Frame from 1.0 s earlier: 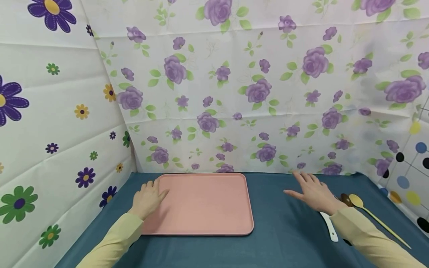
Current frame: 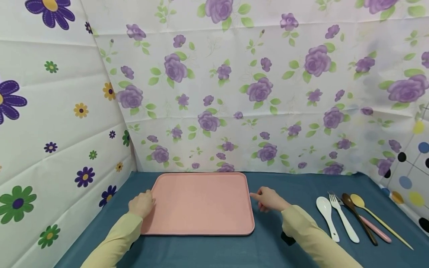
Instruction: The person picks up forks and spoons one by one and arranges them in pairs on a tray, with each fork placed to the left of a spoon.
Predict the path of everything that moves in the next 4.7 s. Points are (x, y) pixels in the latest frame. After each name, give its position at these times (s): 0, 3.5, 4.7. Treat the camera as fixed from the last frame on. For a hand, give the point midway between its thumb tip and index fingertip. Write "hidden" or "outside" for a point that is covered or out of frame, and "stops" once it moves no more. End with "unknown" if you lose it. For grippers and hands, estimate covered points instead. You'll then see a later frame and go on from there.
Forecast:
pink tray: (199, 204) (214, 207) (232, 210)
left hand: (151, 197) (159, 200) (175, 203)

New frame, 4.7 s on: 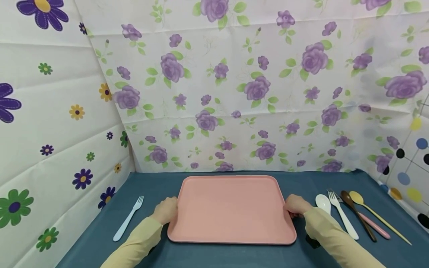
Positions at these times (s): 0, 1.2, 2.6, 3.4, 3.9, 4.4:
pink tray: (231, 209) (247, 215) (250, 222) stops
left hand: (174, 203) (190, 209) (189, 216) (191, 211) (194, 198) (194, 200)
right hand: (284, 211) (303, 217) (307, 223) (304, 216) unknown

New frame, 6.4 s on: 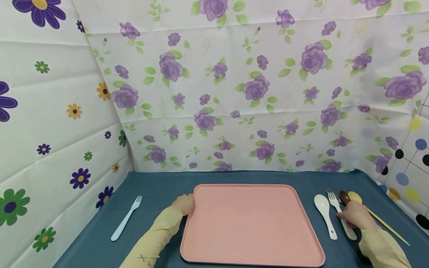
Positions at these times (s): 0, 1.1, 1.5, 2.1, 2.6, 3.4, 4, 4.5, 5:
white plastic fork: (341, 215) (339, 215) (330, 213) (312, 212) (296, 211) (279, 211) (272, 213) (261, 213) (252, 213)
right hand: (336, 215) (334, 212) (327, 210) (310, 209) (294, 207) (278, 208) (269, 210) (260, 210) (251, 210)

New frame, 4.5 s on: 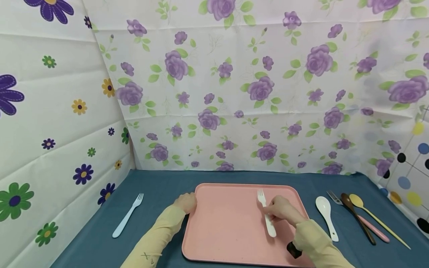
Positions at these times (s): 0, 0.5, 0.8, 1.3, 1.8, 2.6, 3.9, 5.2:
white plastic fork: (266, 213) (257, 213) (253, 213) (242, 214) (231, 215) (215, 217) (204, 219) (203, 221)
right hand: (262, 211) (253, 210) (249, 210) (238, 211) (229, 213) (212, 214) (202, 215) (201, 215)

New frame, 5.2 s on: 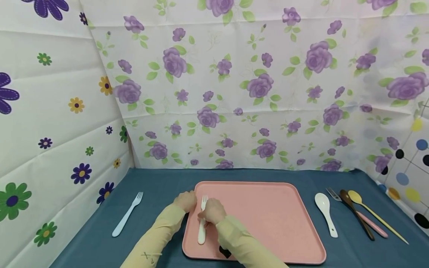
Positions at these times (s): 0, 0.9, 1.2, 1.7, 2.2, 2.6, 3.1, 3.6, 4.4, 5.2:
right hand: (200, 213) (226, 203) (239, 200) (255, 197) (272, 192) (288, 193) (305, 197) (319, 201) (322, 213) (322, 212)

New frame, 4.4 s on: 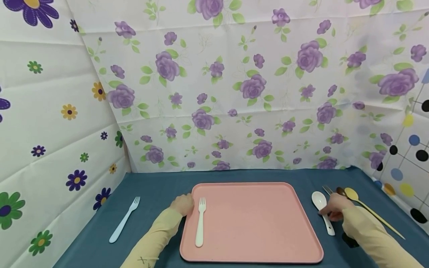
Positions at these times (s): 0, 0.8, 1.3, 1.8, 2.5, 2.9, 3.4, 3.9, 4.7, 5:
white soup spoon: (323, 211) (321, 211) (317, 209) (311, 207) (295, 207) (284, 209) (271, 212) (258, 214) (237, 216) (232, 216)
right hand: (318, 211) (319, 211) (316, 209) (309, 207) (294, 206) (282, 207) (272, 210) (259, 212) (238, 213) (233, 214)

